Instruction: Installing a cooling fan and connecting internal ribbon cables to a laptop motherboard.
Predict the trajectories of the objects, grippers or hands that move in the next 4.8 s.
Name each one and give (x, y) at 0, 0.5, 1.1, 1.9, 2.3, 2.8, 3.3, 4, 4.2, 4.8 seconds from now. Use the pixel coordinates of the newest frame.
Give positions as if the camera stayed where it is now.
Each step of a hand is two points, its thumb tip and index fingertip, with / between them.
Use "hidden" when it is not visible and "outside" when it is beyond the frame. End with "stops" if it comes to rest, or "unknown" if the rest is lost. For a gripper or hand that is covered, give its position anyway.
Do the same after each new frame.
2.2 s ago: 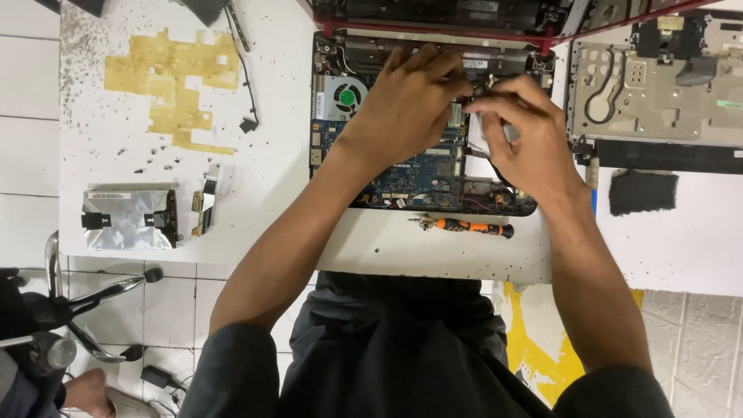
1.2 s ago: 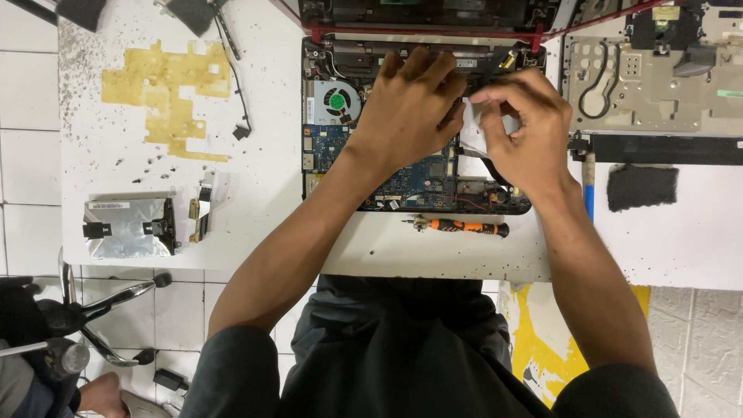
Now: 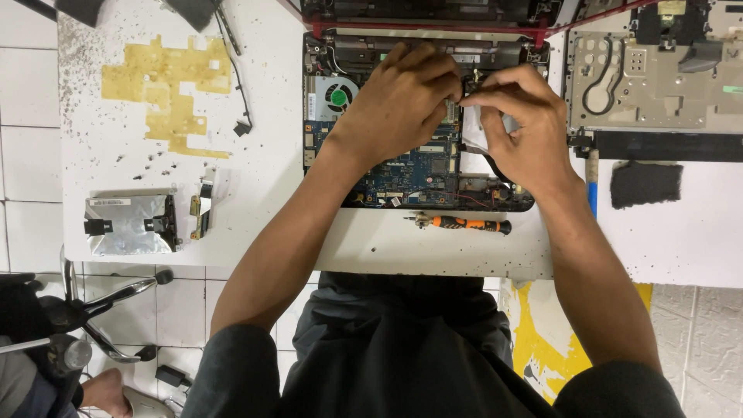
black cable with gold connector: (471, 81) (489, 66) (482, 67) (486, 75) (481, 76) stops
left hand: (442, 97)/(447, 100) (463, 109)/(464, 91) (456, 100)/(463, 90) (437, 92)/(463, 89) (448, 92)/(460, 90) (459, 98)/(461, 91) stops

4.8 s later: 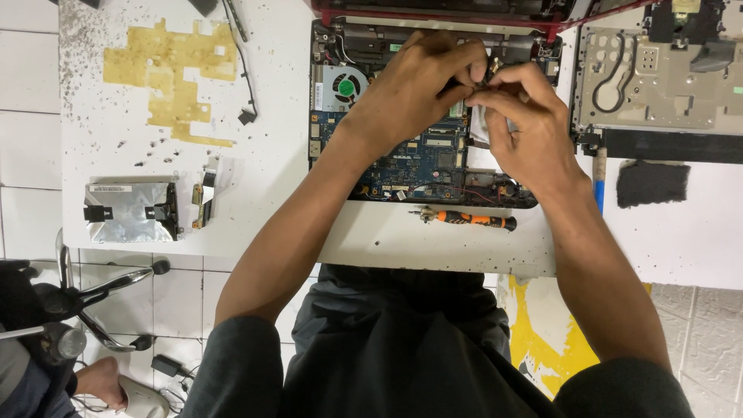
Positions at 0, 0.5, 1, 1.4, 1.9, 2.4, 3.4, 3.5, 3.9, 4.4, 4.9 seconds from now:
right hand: (494, 99)/(470, 97) (506, 93)/(477, 94) (496, 98)/(473, 97) (496, 101)/(471, 105) (495, 97)/(472, 98) (498, 100)/(471, 99) (512, 95)/(485, 93) stops

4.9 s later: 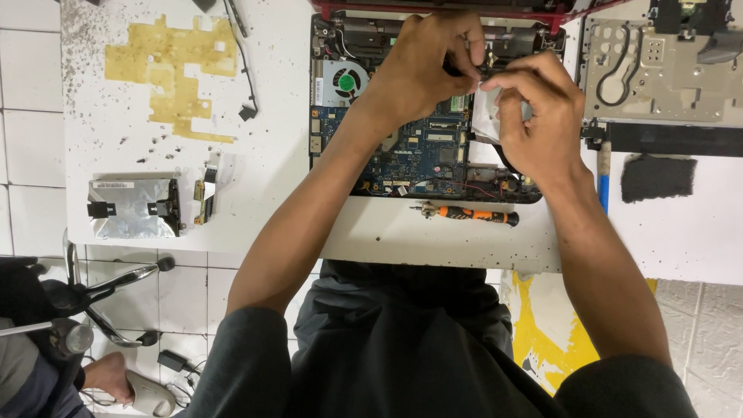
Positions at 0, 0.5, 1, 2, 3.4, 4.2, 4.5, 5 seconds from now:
black cable with gold connector: (486, 63) (486, 65) (485, 65) (485, 65) (524, 32) (494, 41) (481, 56) (481, 59)
left hand: (480, 90)/(474, 66) (475, 87)/(475, 61) (473, 89)/(473, 60) (466, 77)/(473, 60) (452, 67)/(469, 69) (472, 73)/(479, 59) (469, 76)/(471, 68) (455, 78)/(468, 66)
right hand: (515, 87)/(488, 86) (514, 86)/(487, 85) (501, 92)/(474, 90) (496, 93)/(467, 93) (521, 74)/(500, 67) (483, 68)/(491, 57) (482, 84)/(484, 69) (488, 90)/(485, 74)

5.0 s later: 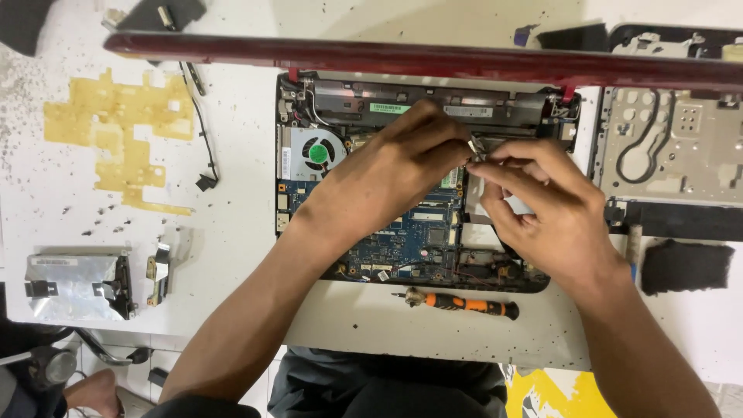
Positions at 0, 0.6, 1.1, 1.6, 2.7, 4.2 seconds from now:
black cable with gold connector: (475, 147) (487, 149) (497, 153) (508, 147) (497, 139) (461, 155)
left hand: (444, 167)/(458, 160) (444, 158)/(477, 160) (441, 155)/(487, 155) (415, 169)/(488, 154) (465, 182)/(454, 175) (425, 145)/(437, 140)
right hand: (483, 178)/(479, 165) (504, 174)/(480, 171) (497, 177)/(475, 174) (495, 184)/(472, 184) (508, 172)/(480, 172) (472, 179)/(480, 179)

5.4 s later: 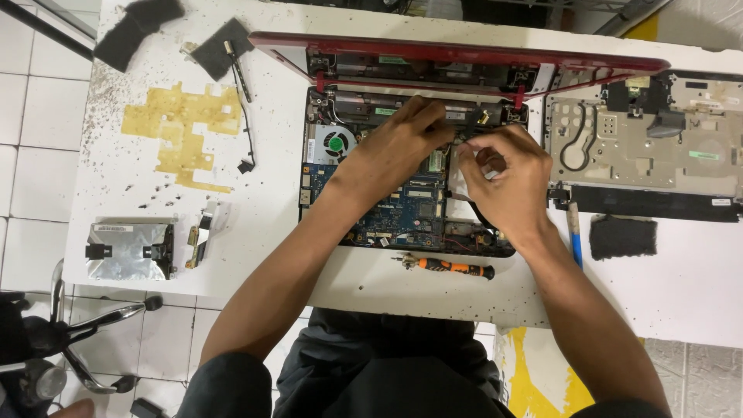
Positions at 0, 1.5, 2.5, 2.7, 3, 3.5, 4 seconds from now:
black cable with gold connector: (478, 118) (452, 132) (486, 109) (482, 118) (457, 129) (454, 130) (447, 134)
left hand: (420, 135)/(440, 139) (446, 142)/(445, 141) (414, 141)/(436, 138) (419, 148)/(446, 136) (416, 145)/(445, 135) stops
right hand: (471, 150)/(470, 147) (462, 153)/(467, 149) (459, 143)/(460, 141) (458, 148)/(460, 146) (458, 150)/(453, 152) (455, 150)/(449, 154) (455, 150)/(445, 153)

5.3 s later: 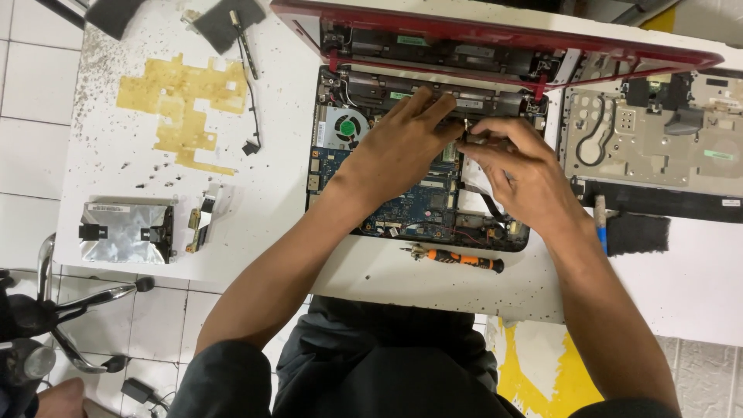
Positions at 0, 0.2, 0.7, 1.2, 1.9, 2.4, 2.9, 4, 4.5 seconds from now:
left hand: (426, 134)/(456, 129) (430, 134)/(457, 127) (428, 136)/(456, 131) (435, 139)/(456, 131) (435, 138)/(458, 136) (436, 140)/(460, 132) (440, 139)/(463, 131) (444, 141)/(459, 130) (462, 142)/(463, 130)
right hand: (477, 151)/(462, 153) (479, 157)/(464, 156) (476, 160)/(467, 153) (472, 159)/(457, 156) (476, 168)/(465, 167) (478, 159)/(466, 158) (465, 160)/(464, 155) (478, 159)/(468, 155) (492, 160)/(466, 161)

